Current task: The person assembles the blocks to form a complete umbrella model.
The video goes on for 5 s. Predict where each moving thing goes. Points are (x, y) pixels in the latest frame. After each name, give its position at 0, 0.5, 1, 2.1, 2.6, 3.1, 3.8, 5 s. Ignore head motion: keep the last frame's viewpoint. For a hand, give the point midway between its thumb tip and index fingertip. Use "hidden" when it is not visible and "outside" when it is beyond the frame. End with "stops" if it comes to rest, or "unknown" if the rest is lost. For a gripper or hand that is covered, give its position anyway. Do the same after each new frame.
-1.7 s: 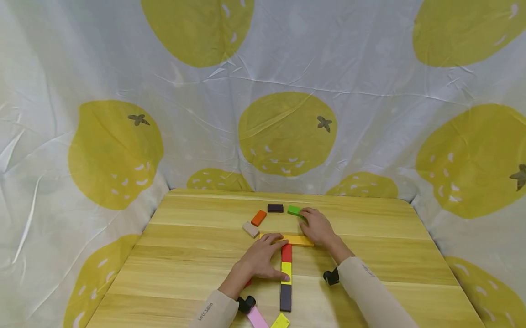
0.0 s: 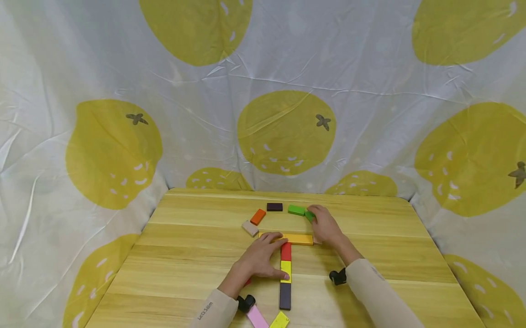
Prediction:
right hand: (306, 214) (309, 217) (308, 218) (300, 229) (300, 229) (305, 228) stops

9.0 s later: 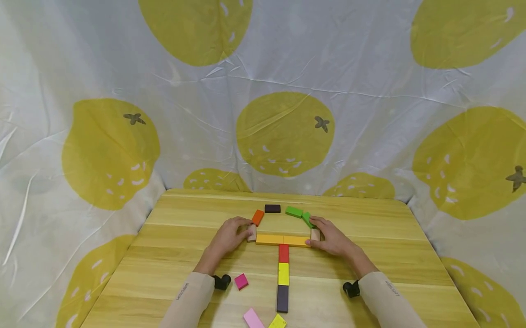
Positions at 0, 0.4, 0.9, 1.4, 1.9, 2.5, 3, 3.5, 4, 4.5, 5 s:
left hand: (246, 227) (248, 220) (250, 216) (252, 215) (252, 214) (252, 215) (252, 215) (256, 210) (261, 210) stops

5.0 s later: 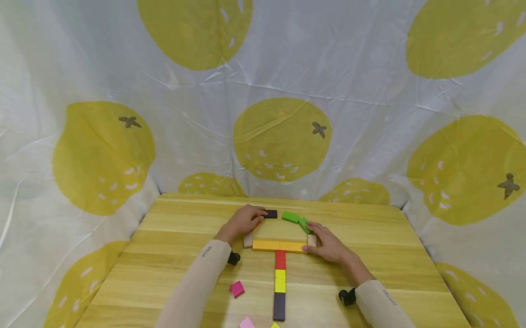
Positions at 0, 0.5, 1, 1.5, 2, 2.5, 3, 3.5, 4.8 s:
left hand: (260, 217) (259, 218) (259, 219) (259, 222) (256, 224) (256, 224) (256, 225) (253, 231) (253, 232)
right hand: (300, 237) (300, 237) (300, 237) (300, 237) (299, 234) (298, 235) (298, 235) (294, 229) (293, 228)

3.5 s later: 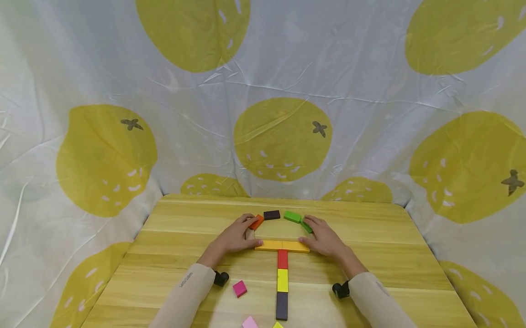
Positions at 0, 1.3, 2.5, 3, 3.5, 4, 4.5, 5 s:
right hand: (296, 229) (295, 227) (298, 230) (292, 225) (288, 227) (281, 225) (270, 224) (271, 226)

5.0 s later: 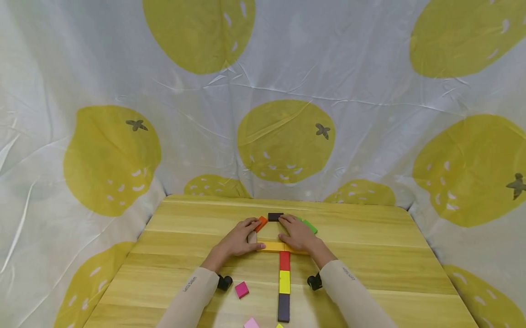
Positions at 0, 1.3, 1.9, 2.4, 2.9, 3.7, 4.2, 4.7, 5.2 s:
left hand: (258, 234) (257, 235) (257, 234) (256, 233) (251, 241) (256, 271) (263, 300) outside outside
right hand: (274, 227) (278, 222) (304, 231) (302, 243) (290, 264) (279, 284) stops

